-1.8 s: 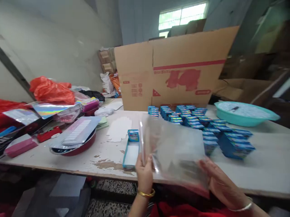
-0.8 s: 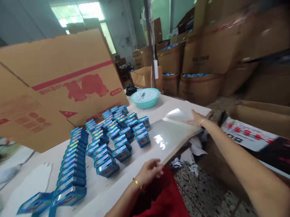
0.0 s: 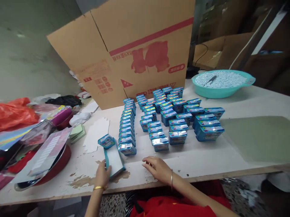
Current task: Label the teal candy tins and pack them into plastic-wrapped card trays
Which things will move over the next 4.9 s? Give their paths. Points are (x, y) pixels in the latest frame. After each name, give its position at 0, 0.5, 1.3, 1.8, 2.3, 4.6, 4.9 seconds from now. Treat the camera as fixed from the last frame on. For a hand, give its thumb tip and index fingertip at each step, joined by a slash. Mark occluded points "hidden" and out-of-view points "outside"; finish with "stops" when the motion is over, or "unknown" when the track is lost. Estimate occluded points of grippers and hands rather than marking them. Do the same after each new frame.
teal card tray: (113, 160) (114, 165) (119, 166) (131, 161) (139, 162) (147, 141) (147, 141)
three teal candy tins: (127, 145) (129, 146) (116, 143) (128, 146) (129, 137) stops
three teal candy tins: (159, 142) (159, 142) (159, 142) (159, 142) (161, 138) (136, 153) (136, 153)
left hand: (108, 164)/(106, 159) (131, 154)/(127, 132) (119, 152)/(107, 128) (130, 156)/(128, 136) (167, 148)/(162, 129) (187, 175)/(192, 164) (206, 171)/(208, 170)
right hand: (145, 164)/(142, 162) (116, 175)/(123, 161) (129, 165)/(127, 154) (143, 164)/(141, 152) (146, 162)/(149, 160) (247, 125)/(245, 125) (263, 123)/(255, 125)

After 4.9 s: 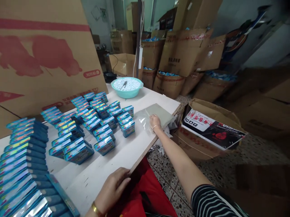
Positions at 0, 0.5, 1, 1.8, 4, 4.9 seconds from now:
teal card tray: (55, 198) (55, 198) (55, 198) (55, 198) hidden outside
three teal candy tins: (27, 198) (27, 198) (27, 198) (27, 198) hidden outside
clear plastic bag: (150, 119) (130, 158) (108, 182) (109, 181) (76, 216) outside
left hand: (130, 178)/(132, 174) (123, 161)/(122, 168) (98, 178)/(99, 188) (95, 186)/(103, 192) unknown
right hand: (151, 117)/(149, 119) (137, 155)/(134, 151) (120, 163)/(124, 169) (123, 178)/(113, 169) outside outside

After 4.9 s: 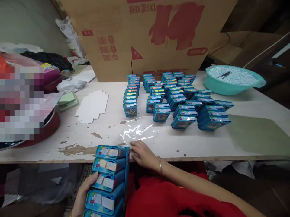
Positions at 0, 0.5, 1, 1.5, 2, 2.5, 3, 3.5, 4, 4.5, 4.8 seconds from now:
teal card tray: (111, 184) (120, 182) (128, 173) (130, 172) (127, 160) (127, 159) (127, 159) (127, 159) (127, 159) (126, 159) (124, 170)
three teal candy tins: (108, 166) (125, 161) (136, 149) (138, 151) (136, 139) (136, 139) (136, 139) (136, 139) (136, 139) (132, 138) (125, 146)
three teal candy tins: (100, 206) (114, 202) (122, 189) (124, 190) (121, 171) (122, 169) (122, 169) (122, 169) (122, 169) (122, 168) (122, 183)
clear plastic bag: (137, 134) (132, 131) (146, 125) (145, 124) (149, 121) (146, 118) (145, 119) (146, 120) (142, 122) (139, 126) (130, 133)
left hand: (100, 171)/(104, 167) (120, 164)/(121, 156) (130, 152)/(131, 145) (134, 152)/(133, 143) (127, 134)/(129, 133) (133, 126)/(132, 127) (131, 125)/(128, 128) (132, 124)/(128, 129) (127, 129)/(125, 133) (122, 138)/(121, 142) (118, 150)/(117, 154)
right hand: (135, 154)/(131, 153) (134, 142)/(130, 143) (140, 135)/(136, 134) (145, 136)/(140, 135) (150, 134)/(143, 129) (150, 127)/(149, 130) (151, 131)/(150, 134) (148, 133)/(146, 137) (143, 138)/(143, 140) (143, 140)/(144, 141) (139, 144)/(140, 144)

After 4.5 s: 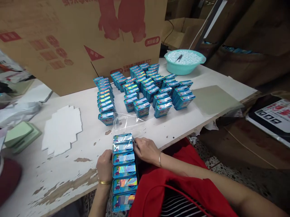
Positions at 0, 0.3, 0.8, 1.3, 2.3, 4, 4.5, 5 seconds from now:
teal card tray: (125, 172) (127, 186) (134, 158) (137, 159) (139, 168) (149, 141) (157, 146) outside
three teal candy tins: (123, 148) (120, 160) (126, 140) (129, 141) (128, 154) (134, 140) (138, 149) outside
three teal candy tins: (125, 185) (130, 201) (139, 167) (142, 168) (146, 176) (159, 136) (164, 144) (138, 212)
clear plastic bag: (126, 133) (119, 144) (121, 136) (124, 135) (138, 167) (148, 139) (155, 144) outside
left hand: (113, 154)/(113, 159) (113, 169)/(114, 174) (119, 153)/(121, 160) (122, 151)/(123, 158) (160, 208)/(158, 208) (130, 146)/(131, 146) (125, 142)/(124, 149) outside
right hand: (135, 145)/(136, 145) (133, 151)/(134, 151) (136, 136)/(136, 140) (138, 133)/(138, 135) (165, 168)/(171, 172) (174, 132)/(174, 134) unknown

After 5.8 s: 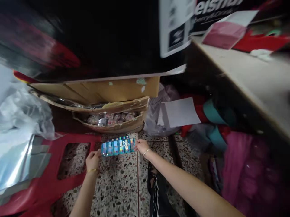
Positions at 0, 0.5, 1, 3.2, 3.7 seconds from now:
teal card tray: (118, 146) (115, 140) hidden hidden hidden
three teal candy tins: (110, 148) (109, 141) hidden hidden hidden
three teal candy tins: (127, 145) (122, 137) hidden hidden hidden
clear plastic bag: (118, 146) (115, 140) hidden hidden hidden
right hand: (135, 142)/(136, 145) (136, 154)/(136, 155) unknown

